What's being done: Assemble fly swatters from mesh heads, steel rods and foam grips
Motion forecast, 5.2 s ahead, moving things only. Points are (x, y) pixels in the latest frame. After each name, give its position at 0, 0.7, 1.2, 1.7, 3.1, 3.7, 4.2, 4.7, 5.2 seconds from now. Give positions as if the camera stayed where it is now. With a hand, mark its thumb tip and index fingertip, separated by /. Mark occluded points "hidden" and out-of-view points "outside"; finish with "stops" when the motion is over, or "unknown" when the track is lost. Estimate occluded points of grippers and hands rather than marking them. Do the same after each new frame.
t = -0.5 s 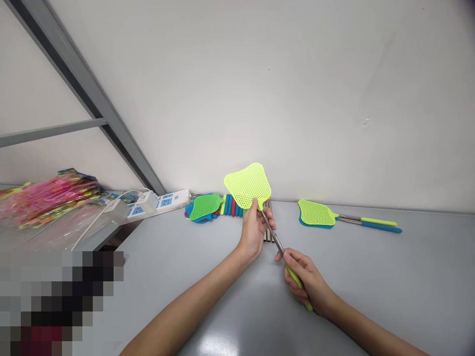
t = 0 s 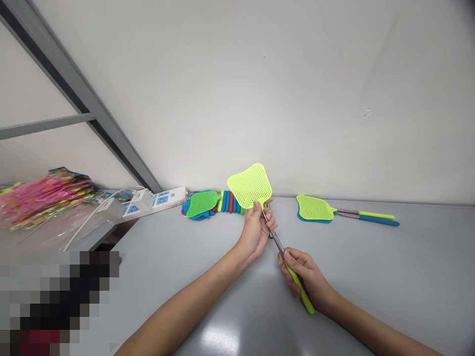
yellow-green fly swatter: (263, 211) (263, 216) (266, 218) (267, 222) (271, 229) (275, 235) (272, 235) (273, 236) (273, 242)
left hand: (261, 200)/(271, 202) (252, 206)/(267, 210) (256, 207)/(270, 214) (262, 213)/(274, 221) (266, 221)/(278, 229) (271, 227)/(280, 236) (266, 218)/(277, 229) (269, 223)/(279, 238) (269, 227)/(278, 242)
right hand: (285, 253)/(282, 266) (286, 254)/(286, 271) (288, 253)/(289, 272) (290, 254)/(292, 274) (290, 254)/(290, 274) (284, 248)/(289, 271) (286, 251)/(285, 269) (285, 249)/(285, 269) (286, 251)/(288, 273)

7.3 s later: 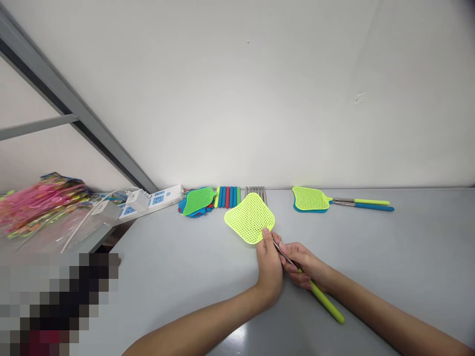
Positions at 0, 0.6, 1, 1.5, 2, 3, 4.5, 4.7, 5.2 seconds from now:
yellow-green fly swatter: (272, 241) (272, 240) (272, 239) (272, 240) (270, 241) (261, 244) (248, 237) (237, 229) (251, 214)
left hand: (267, 228)/(279, 244) (265, 227)/(277, 242) (265, 225)/(276, 242) (265, 225)/(277, 242) (265, 226)/(276, 241) (253, 230)/(269, 242) (240, 223)/(254, 228) (227, 220)/(240, 218) (221, 215)/(223, 209)
right hand: (281, 243)/(284, 263) (278, 243)/(284, 265) (278, 244)/(289, 267) (279, 245)/(288, 269) (278, 246)/(277, 264) (274, 251)/(271, 266) (275, 256)/(269, 264) (282, 249)/(279, 257) (305, 216)/(310, 225)

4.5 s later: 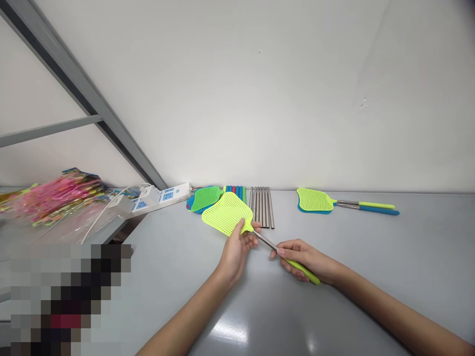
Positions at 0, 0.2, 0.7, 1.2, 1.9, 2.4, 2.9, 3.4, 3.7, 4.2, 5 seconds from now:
yellow-green fly swatter: (254, 232) (243, 225) (256, 211) (270, 208) (298, 214) (297, 216) (302, 211) (324, 205) (328, 204) (333, 200) (333, 202)
left hand: (246, 219)/(259, 224) (234, 215)/(246, 215) (228, 211)/(230, 205) (241, 216)/(235, 200) (262, 237)/(267, 226) (263, 238)/(266, 237) (259, 230)/(264, 222) (218, 210)/(220, 207) (214, 210)/(216, 211) (216, 213)/(217, 208) (220, 214)/(220, 210)
right hand: (279, 251)/(273, 260) (286, 245)/(282, 253) (309, 215)/(313, 225) (319, 205)/(321, 212) (315, 209)/(308, 210) (315, 210)/(307, 211) (319, 207)/(312, 210) (341, 196)/(334, 201) (340, 199)/(338, 204) (345, 200)/(341, 204) (345, 202)/(341, 208)

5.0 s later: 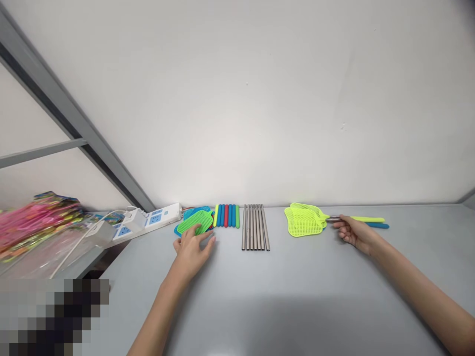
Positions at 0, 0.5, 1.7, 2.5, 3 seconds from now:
green mesh swatter head: (195, 222) (197, 222) (208, 209) (227, 217) (229, 219)
steel rod: (266, 226) (266, 226) (269, 226) (276, 223) (277, 226)
left hand: (213, 238)/(213, 233) (212, 240)/(211, 236) (214, 231)/(215, 220) (225, 240)/(233, 226) (230, 246)/(237, 230)
right hand: (338, 218)/(336, 224) (332, 213)/(338, 228) (285, 252)/(278, 241) (285, 252)/(287, 232) (291, 246)/(288, 232)

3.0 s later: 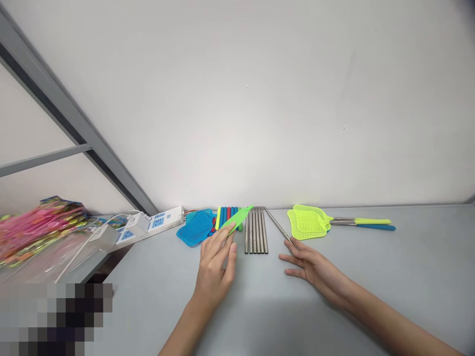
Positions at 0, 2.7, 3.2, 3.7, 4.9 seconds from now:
green mesh swatter head: (232, 222) (268, 260) (268, 259) (265, 251) (268, 263)
steel rod: (281, 228) (319, 258) (319, 258) (319, 258) (314, 253)
left hand: (233, 249)/(240, 233) (280, 289)/(288, 265) (280, 288)/(285, 262) (276, 285)/(283, 265) (274, 287)/(261, 241)

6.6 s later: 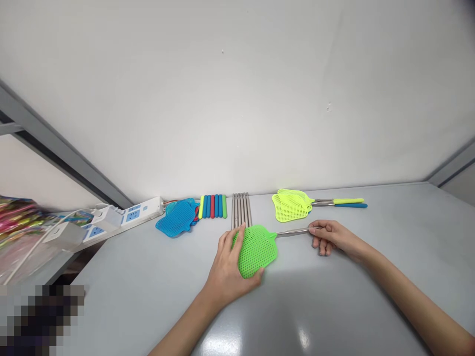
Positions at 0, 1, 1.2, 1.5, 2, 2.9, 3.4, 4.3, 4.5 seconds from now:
green mesh swatter head: (256, 249) (258, 253) (259, 254) (254, 253) (253, 258) (251, 254) (257, 273) (260, 280) (261, 282)
steel rod: (301, 231) (304, 233) (305, 234) (302, 236) (306, 237) stops
left hand: (257, 268)/(249, 226) (258, 274)/(259, 232) (258, 274)/(261, 235) (257, 269)/(256, 233) (262, 275)/(261, 247) (246, 255)/(217, 228) (262, 262)/(261, 250) (270, 276)/(265, 266) (273, 278)/(269, 267)
right hand: (310, 229)/(309, 233) (310, 229)/(312, 235) (310, 229)/(311, 236) (307, 230)/(310, 239) (305, 233)/(315, 243) (297, 239)/(302, 248) (292, 243)/(297, 252) (290, 246)/(301, 262) (291, 246)/(301, 261)

